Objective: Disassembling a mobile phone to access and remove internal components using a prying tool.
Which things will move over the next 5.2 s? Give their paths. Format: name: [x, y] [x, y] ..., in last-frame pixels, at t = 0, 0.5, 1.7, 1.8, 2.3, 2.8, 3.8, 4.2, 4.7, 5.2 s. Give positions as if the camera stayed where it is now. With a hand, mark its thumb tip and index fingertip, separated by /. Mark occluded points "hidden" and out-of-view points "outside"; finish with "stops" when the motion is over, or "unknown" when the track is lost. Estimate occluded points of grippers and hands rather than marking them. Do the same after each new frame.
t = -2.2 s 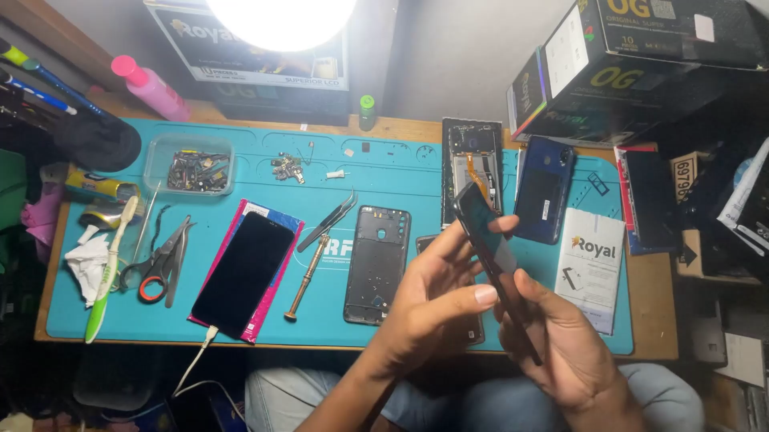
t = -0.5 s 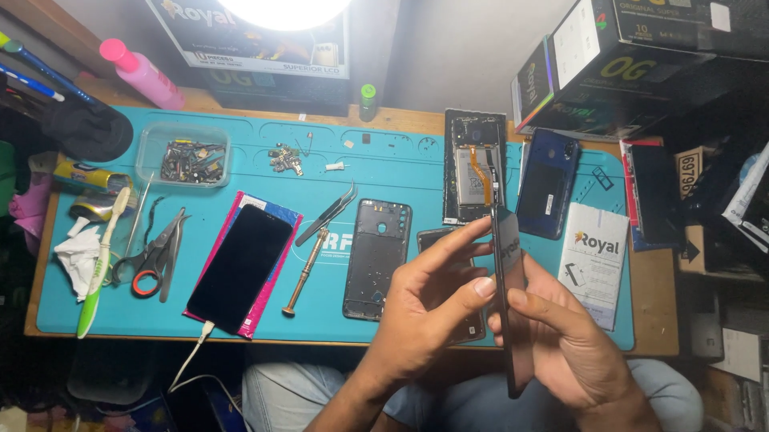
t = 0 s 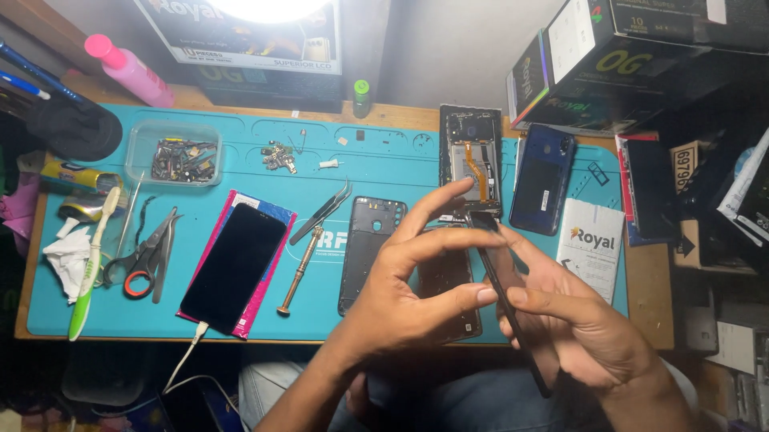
black smartphone with back cover off: [513, 302] [522, 331] [509, 315] [504, 310] [503, 318] [502, 322] [490, 288] [480, 299] [483, 301] [513, 247]
left hand: [491, 291]/[498, 241] [496, 313]/[497, 299] [476, 292]/[466, 179] [478, 289]/[478, 187] [482, 298]/[489, 209] [473, 295]/[492, 218] [431, 237]/[433, 222] [451, 241]/[467, 219] [454, 237]/[467, 216] [507, 333]/[499, 264]
right hand: [508, 293]/[488, 224] [506, 316]/[466, 252] [505, 308]/[477, 223] [502, 305]/[484, 218] [498, 320]/[477, 219] [499, 338]/[486, 228] [532, 282]/[447, 284] [519, 297]/[452, 275] [520, 297]/[452, 264] [541, 261]/[510, 205]

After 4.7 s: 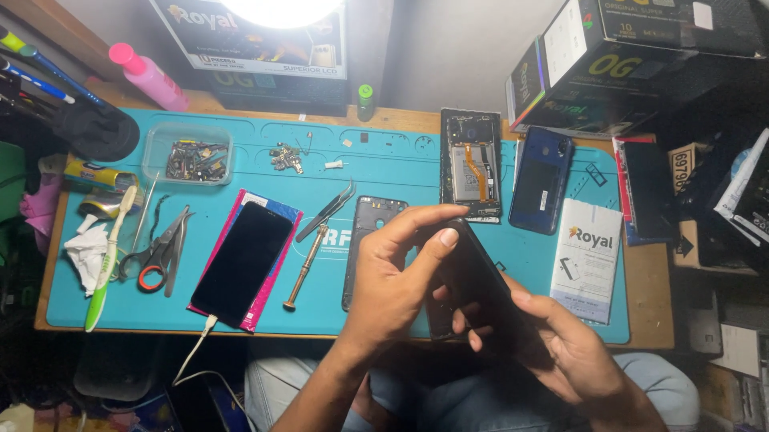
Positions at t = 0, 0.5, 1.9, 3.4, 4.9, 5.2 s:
black smartphone with back cover off: [481, 294] [510, 243] [495, 277] [492, 286] [524, 324] [521, 333]
left hand: [452, 232]/[465, 213] [503, 323]/[496, 258] [470, 263]/[459, 245] [494, 270]/[496, 257] [523, 334]/[533, 315] [517, 340]/[533, 319]
right hand: [516, 290]/[452, 259] [537, 256]/[508, 204] [500, 280]/[519, 258] [505, 285]/[515, 257] [487, 285]/[513, 310] [492, 278]/[529, 285]

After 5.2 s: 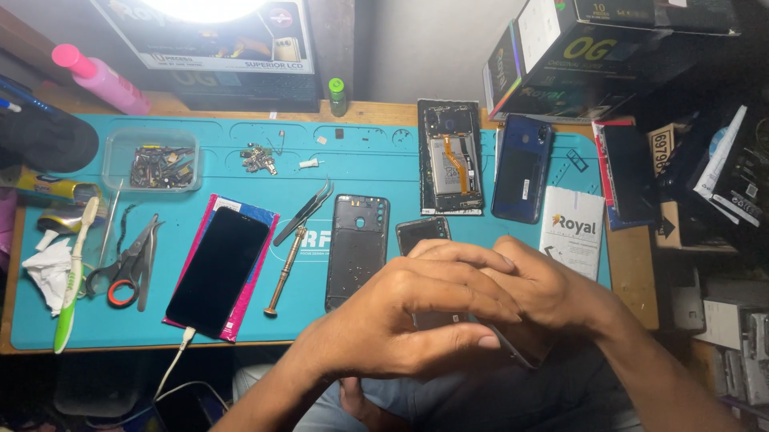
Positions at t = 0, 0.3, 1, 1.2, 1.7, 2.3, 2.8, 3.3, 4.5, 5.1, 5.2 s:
black smartphone with back cover off: [505, 332] [505, 336] [526, 280] [521, 279] [517, 289] [531, 316] [516, 339] [518, 315] [494, 260] [507, 274] [499, 280]
left hand: [496, 346]/[512, 322] [498, 341]/[511, 331] [488, 291]/[501, 283] [479, 290]/[491, 278] [480, 297]/[485, 302] [498, 315]/[512, 267] [489, 326]/[500, 316] [511, 315]/[518, 295] [411, 248]/[424, 245] [450, 279]/[458, 266] [455, 284]/[461, 278]
right hand: [475, 274]/[513, 279] [456, 294]/[425, 298] [548, 218]/[557, 270] [552, 220]/[567, 271] [542, 230]/[559, 278] [518, 243]/[540, 294] [474, 266]/[470, 320] [500, 285]/[496, 299] [539, 288]/[524, 238] [521, 277]/[507, 263] [515, 280]/[503, 246]

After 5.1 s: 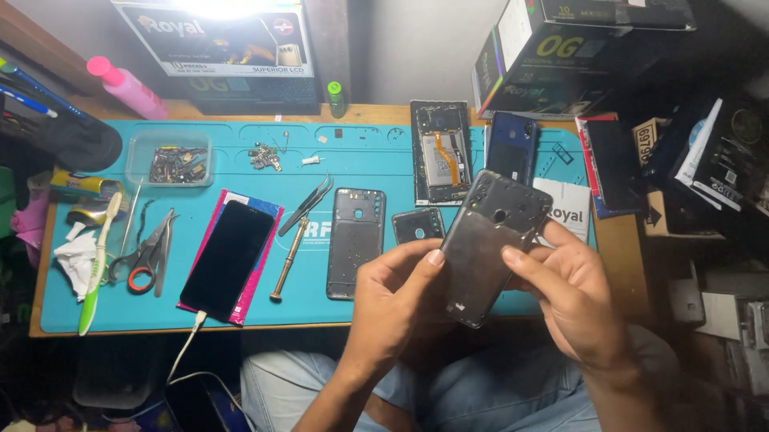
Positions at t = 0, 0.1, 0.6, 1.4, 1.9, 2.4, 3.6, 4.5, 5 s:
black smartphone with back cover off: [493, 248] [485, 254] [499, 262] [482, 274] [477, 276] [478, 277] [487, 274] [480, 274] [480, 286]
left hand: [440, 253]/[449, 244] [444, 257]/[451, 253] [468, 277]/[469, 276] [459, 243]/[459, 247] [454, 244]/[446, 252] [462, 234]/[455, 243] [441, 249]/[466, 242] [446, 241]/[455, 254] [458, 248]/[455, 255]
right hand: [506, 250]/[494, 241] [500, 253]/[490, 225] [504, 224]/[498, 219] [481, 256]/[479, 222] [476, 258]/[468, 222] [478, 253]/[466, 221] [482, 238]/[476, 222] [479, 243]/[470, 221] [483, 251]/[467, 232]

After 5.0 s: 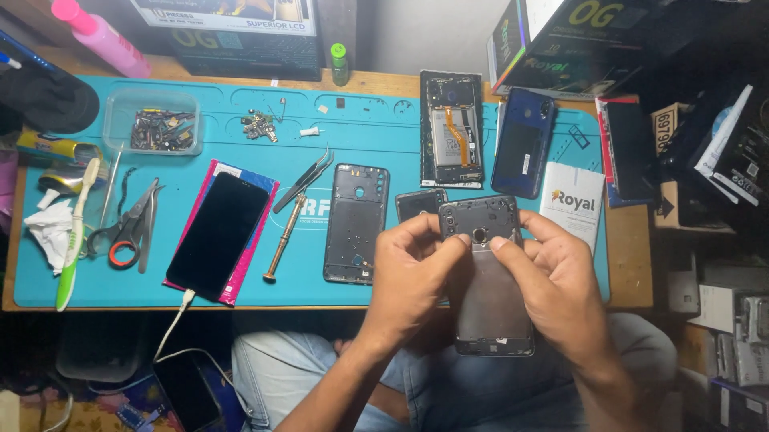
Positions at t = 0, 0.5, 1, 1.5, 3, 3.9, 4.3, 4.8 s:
black smartphone with back cover off: [488, 276] [490, 276] [488, 274] [485, 275] [469, 263] [513, 238] [536, 249] [552, 264]
slim brass screwdriver: [285, 236] [285, 236] [285, 236] [285, 236] [285, 236] [282, 231] [336, 258] [393, 255]
left hand: [467, 235]/[464, 243] [468, 238]/[467, 245] [468, 237]/[471, 238] [466, 231]/[472, 234] [459, 221]/[459, 206] [282, 241]/[277, 228] [337, 266]/[338, 251] [390, 264]/[393, 248]
right hand: [494, 239]/[477, 218] [495, 235]/[479, 220] [498, 237]/[481, 220] [495, 241]/[477, 214] [486, 280]/[488, 221] [524, 237]/[484, 225] [532, 247]/[510, 209] [539, 264]/[521, 217]

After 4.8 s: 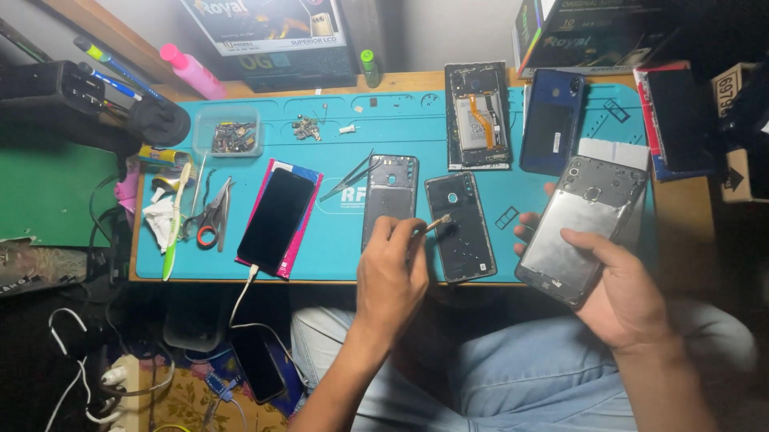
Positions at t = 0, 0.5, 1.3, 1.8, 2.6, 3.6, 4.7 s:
black smartphone with back cover off: [580, 232] [593, 234] [524, 208] [522, 202] [535, 202] [521, 204] [519, 204]
slim brass screwdriver: [423, 230] [443, 228] [448, 228] [433, 223] [442, 231] [461, 229] [462, 227]
left hand: [420, 239]/[423, 224] [439, 235]/[441, 222] [443, 233]/[453, 231] [427, 234]/[437, 228] [432, 246]/[443, 239] [458, 240]/[469, 224] [483, 223]/[470, 203]
right hand: [564, 231]/[547, 189] [578, 232]/[561, 191] [473, 215]/[483, 176] [472, 208]/[483, 172] [489, 209]/[497, 170] [496, 211]/[475, 205] [485, 219]/[476, 220]

